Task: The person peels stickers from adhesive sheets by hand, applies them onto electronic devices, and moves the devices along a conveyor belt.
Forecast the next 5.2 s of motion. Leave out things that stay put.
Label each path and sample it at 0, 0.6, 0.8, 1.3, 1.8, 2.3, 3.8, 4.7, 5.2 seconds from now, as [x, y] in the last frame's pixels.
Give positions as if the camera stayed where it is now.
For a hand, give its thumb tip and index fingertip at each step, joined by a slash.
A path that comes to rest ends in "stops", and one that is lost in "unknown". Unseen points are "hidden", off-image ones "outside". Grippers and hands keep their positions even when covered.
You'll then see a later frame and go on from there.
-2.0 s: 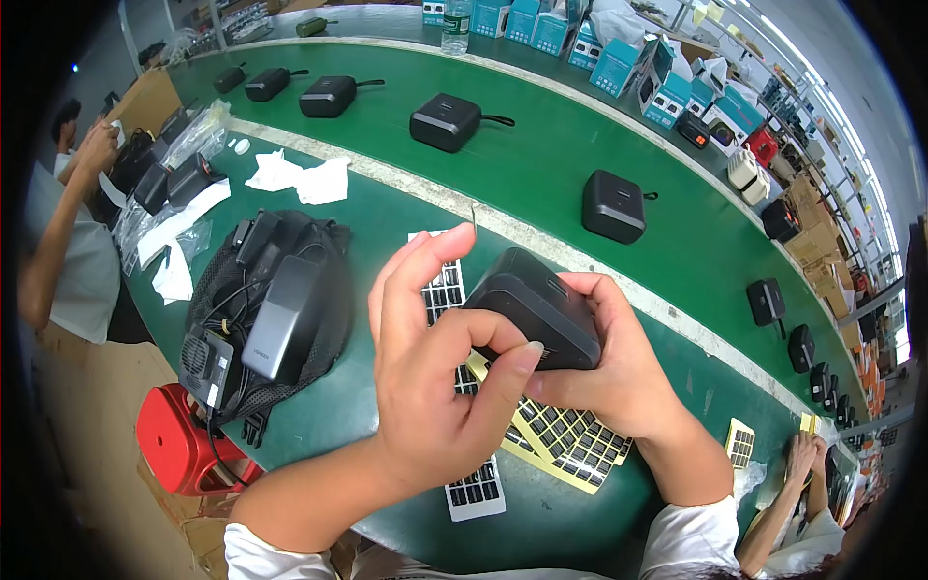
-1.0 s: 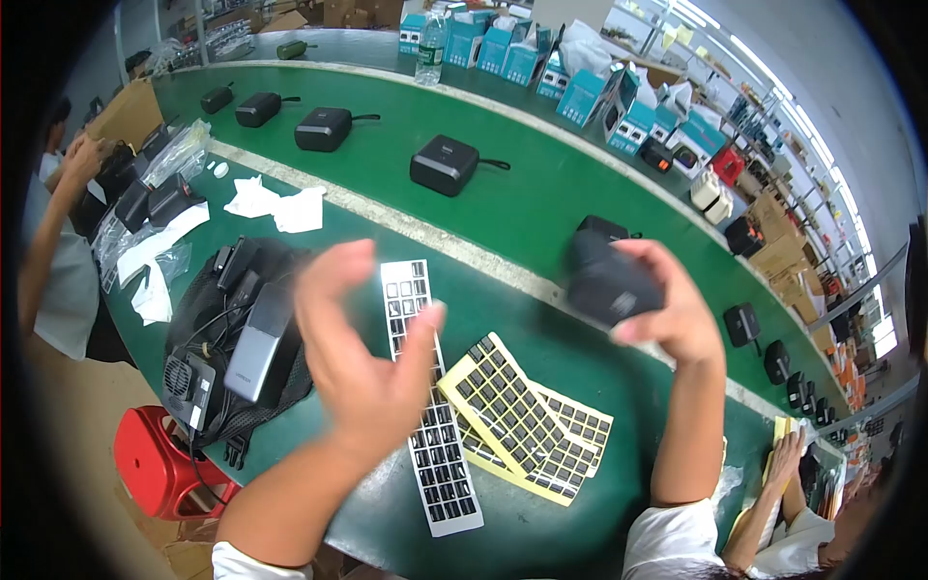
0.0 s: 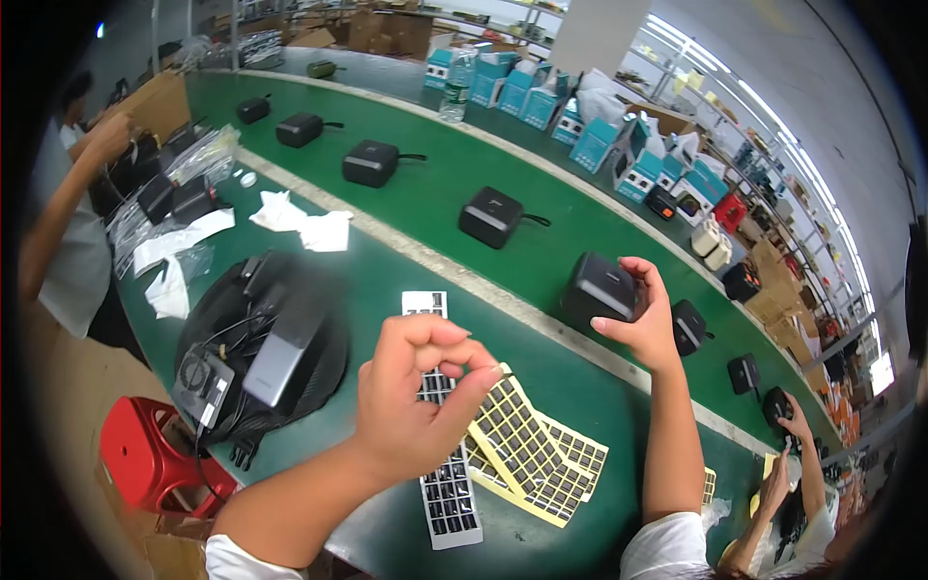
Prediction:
black portable speaker: [600, 294] [466, 364] [486, 356] [502, 361] [591, 297] [722, 361] stops
black portable speaker: [490, 216] [490, 216] [490, 216] [490, 216] [490, 216] [490, 216] [481, 307] [473, 319] [598, 288]
left hand: [492, 373]/[453, 334] [495, 397]/[477, 366] [497, 395]/[483, 371] [500, 402]/[493, 390] [449, 328]/[418, 291] [486, 375]/[477, 359] [457, 357]/[401, 326] [448, 362]/[401, 338] [384, 287]/[367, 280]
right hand: [595, 322]/[622, 263] [567, 420]/[511, 326] [573, 419]/[514, 326] [568, 420]/[515, 331] [596, 300]/[613, 270] [505, 417]/[496, 329] [468, 384]/[499, 270] [457, 393]/[496, 291] [601, 319]/[610, 262]

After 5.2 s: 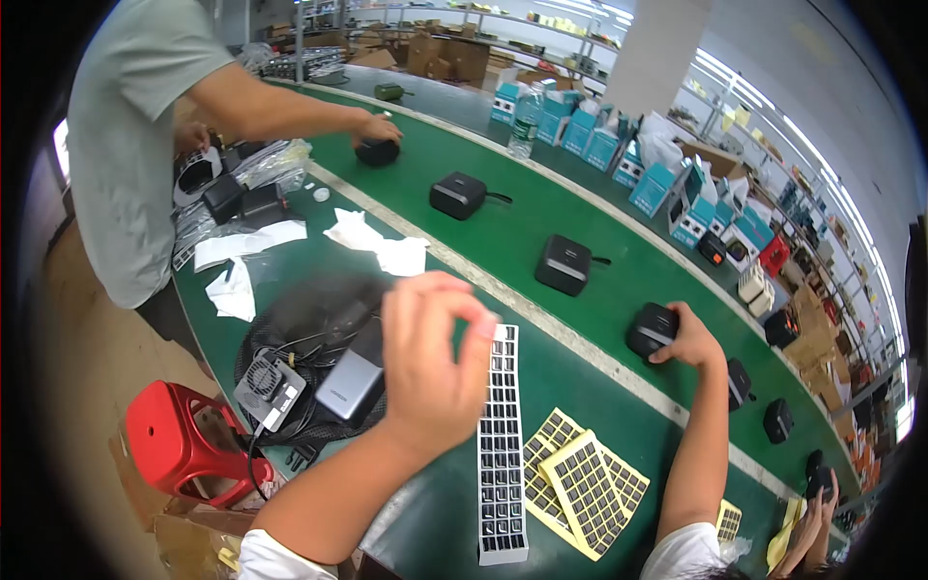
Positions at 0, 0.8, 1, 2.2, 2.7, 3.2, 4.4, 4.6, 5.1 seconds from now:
black portable speaker: [652, 331] [754, 409] stops
black portable speaker: [564, 264] [546, 340] [557, 348] [575, 344] [585, 341] [708, 364] stops
yellow sheet of black stickers: [584, 493] [584, 493] [584, 493] [584, 493] [584, 493] [596, 492] [579, 418] [579, 422] [550, 429]
left hand: [490, 321]/[475, 314] [540, 375]/[531, 366] [537, 371]/[527, 363] [541, 377]/[529, 368] [521, 342]/[489, 340] [578, 479]/[581, 434] [533, 380]/[529, 364] [535, 377]/[531, 372] [525, 363]/[518, 339]
right hand: [653, 360]/[665, 307] [527, 401]/[549, 292] [541, 428]/[557, 304] [546, 423]/[565, 307] [574, 408]/[577, 296] [654, 359]/[669, 291] [560, 377]/[556, 365] [560, 373]/[558, 358] [542, 397]/[542, 365]

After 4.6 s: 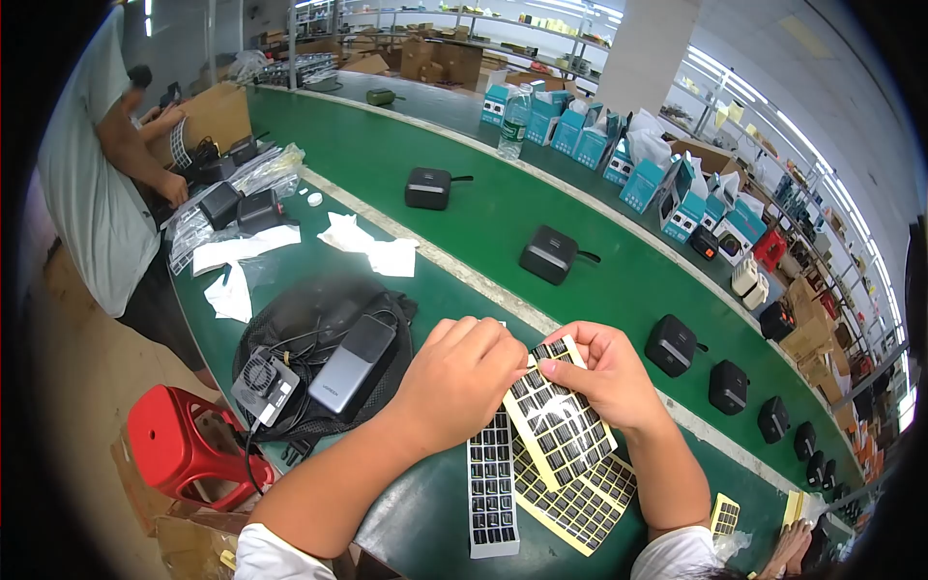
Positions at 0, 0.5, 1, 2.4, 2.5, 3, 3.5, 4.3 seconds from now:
black portable speaker: [548, 252] [548, 252] [548, 252] [495, 311] [495, 312] [618, 310] [631, 315] [631, 315]
black portable speaker: [426, 187] [426, 187] [426, 187] [426, 187] [426, 187] [426, 187] [426, 187] [471, 310]
yellow sheet of black stickers: [560, 412] [531, 419] [545, 464] [529, 478] stops
left hand: [515, 368]/[510, 363] [505, 355]/[496, 330] [500, 348]/[493, 322] [497, 357]/[441, 338] [496, 357]/[441, 340] [478, 323]/[454, 306] [517, 380]/[506, 375] [481, 336]/[466, 332]
right hand: [541, 365]/[539, 350] [524, 388]/[524, 357] [533, 442]/[515, 380] [504, 399]/[541, 295] [501, 400]/[541, 296] [637, 336]/[644, 284] [519, 262]/[526, 198] [516, 357]/[510, 278]

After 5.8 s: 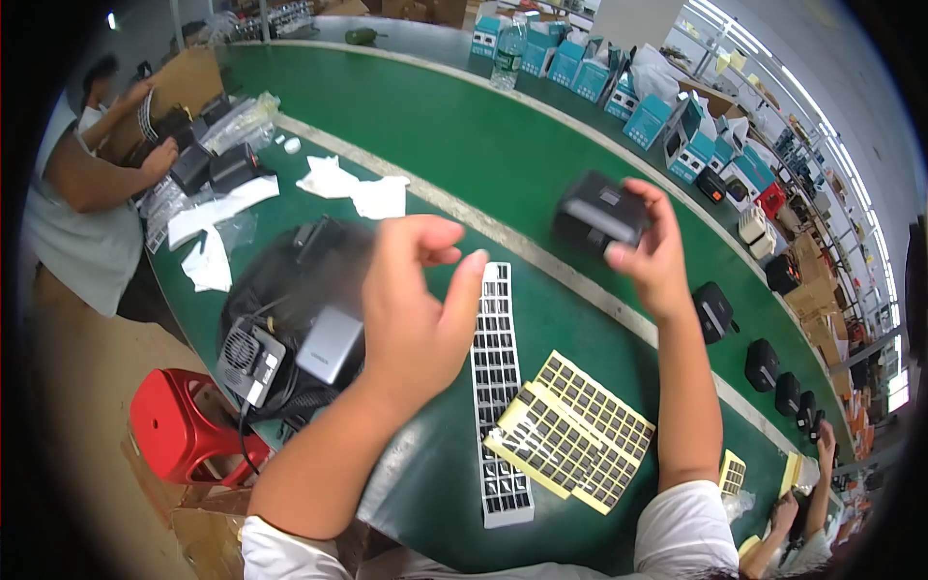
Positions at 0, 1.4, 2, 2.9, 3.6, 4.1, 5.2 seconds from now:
black portable speaker: [600, 217] [736, 323] stops
black portable speaker: [233, 167] [233, 167] [233, 167] [233, 167] [323, 202] [508, 283] [572, 359]
yellow sheet of black stickers: [544, 439] [561, 356] [578, 359] [553, 407] [555, 416] stops
left hand: [482, 264]/[449, 244] [525, 313]/[514, 287] [532, 328]/[542, 315] [405, 262]/[416, 226] [229, 194]/[222, 147] [523, 407]/[450, 238] [547, 380]/[548, 371]
right hand: [610, 252]/[625, 181] [545, 320]/[559, 264] [559, 342]/[589, 268] [525, 403]/[507, 368] [505, 327]/[499, 301] [449, 384]/[552, 308] [573, 444]/[591, 294]

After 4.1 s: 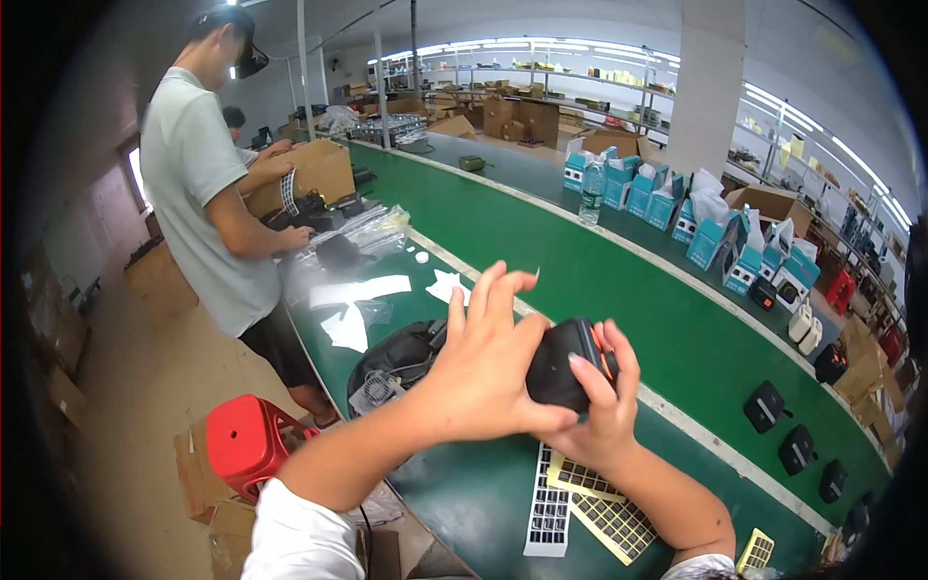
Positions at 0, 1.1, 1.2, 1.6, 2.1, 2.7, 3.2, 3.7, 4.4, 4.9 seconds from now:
black portable speaker: [568, 365] [603, 402] [604, 402] [604, 402] [597, 407] [608, 400] [620, 376] [593, 363] [589, 368] [598, 371]
long white strip of black stickers: [550, 471] [550, 471] [550, 471] [550, 471] [550, 471] [550, 471] [552, 457] [552, 456] [552, 454] [568, 445]
left hand: [563, 418]/[536, 331] [587, 429]/[587, 421] [587, 428]/[587, 420] [590, 427]/[587, 418] [604, 421]/[598, 387] [595, 374]/[596, 359] [561, 384]/[559, 370] [547, 376]/[542, 374] [543, 365]/[540, 370] [541, 374]/[536, 371]
right hand: [525, 416]/[576, 360] [600, 475]/[628, 381] [600, 474]/[630, 380] [601, 470]/[629, 381] [597, 462]/[620, 393] [604, 420]/[630, 371] [659, 382]/[626, 357] [617, 361]/[589, 346] [618, 362]/[585, 350] [618, 371]/[589, 354]

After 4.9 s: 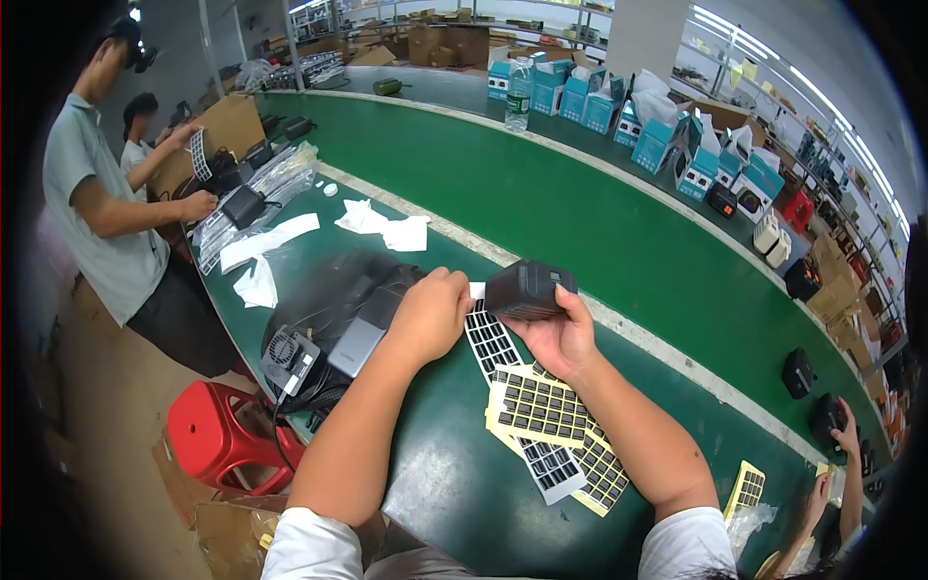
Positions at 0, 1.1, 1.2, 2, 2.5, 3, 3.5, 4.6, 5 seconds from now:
black portable speaker: [529, 291] [570, 295] [549, 313] [509, 338] [510, 341] [506, 342] [492, 342] [660, 266] [659, 288]
yellow sheet of black stickers: [539, 407] [539, 407] [539, 407] [539, 407] [539, 407] [539, 407] [539, 407] [539, 407] [519, 432]
long white strip of black stickers: [510, 384] [478, 418] [478, 418] [478, 418] [478, 418] [478, 418] [478, 418] [494, 407] [498, 410]
left hand: [466, 300]/[459, 297] [464, 284]/[464, 291] [496, 322]/[492, 320] [505, 367]/[492, 357] [501, 373]/[489, 363] [502, 372]/[488, 365] [510, 377]/[487, 320] [498, 354]/[489, 322] [465, 329]/[459, 316]
right hand: [559, 288]/[522, 271] [525, 343]/[588, 257] [510, 360]/[588, 282] [514, 375]/[571, 347] [516, 371]/[572, 345] [515, 375]/[565, 348] [515, 368]/[562, 355] [653, 290]/[687, 249] [505, 432]/[497, 376]

